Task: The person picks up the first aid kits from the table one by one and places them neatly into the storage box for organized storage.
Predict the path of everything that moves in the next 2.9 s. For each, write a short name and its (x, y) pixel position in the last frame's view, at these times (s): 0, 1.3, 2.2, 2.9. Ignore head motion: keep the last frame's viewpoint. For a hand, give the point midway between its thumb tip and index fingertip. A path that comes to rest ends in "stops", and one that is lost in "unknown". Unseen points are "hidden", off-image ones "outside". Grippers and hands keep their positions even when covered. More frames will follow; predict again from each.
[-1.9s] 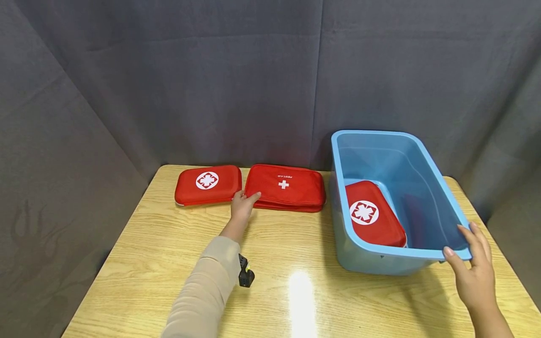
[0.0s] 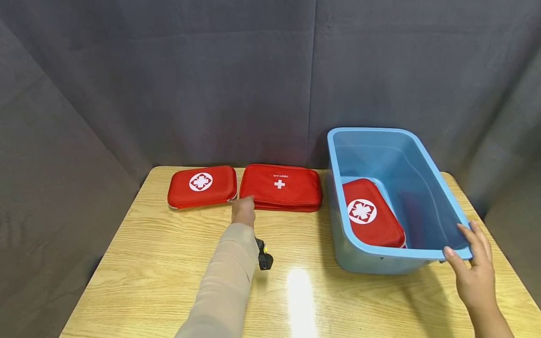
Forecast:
red soft first aid pouch with white cross: (281, 188) (281, 190) (274, 184) (271, 163)
left hand: (250, 197) (249, 198) (243, 182) (234, 170)

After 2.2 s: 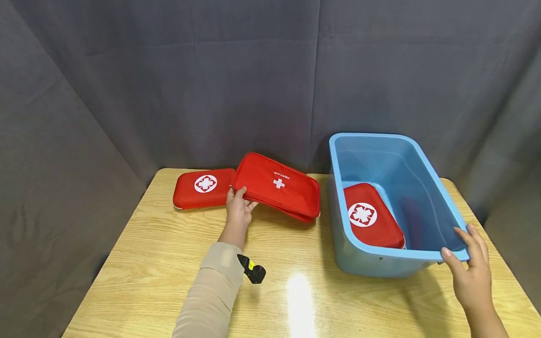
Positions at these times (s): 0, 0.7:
red soft first aid pouch with white cross: (277, 187) (274, 166)
left hand: (246, 184) (238, 172)

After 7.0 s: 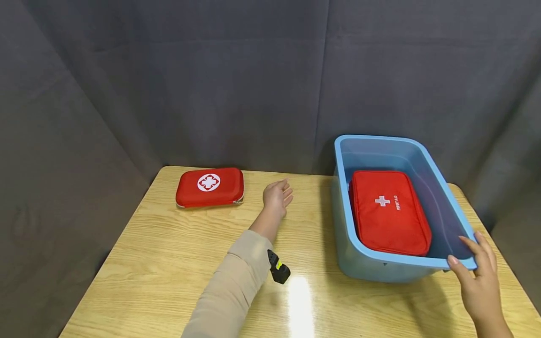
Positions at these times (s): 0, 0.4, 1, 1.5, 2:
left hand: (285, 180) (264, 187) (240, 199) (229, 196) (224, 194)

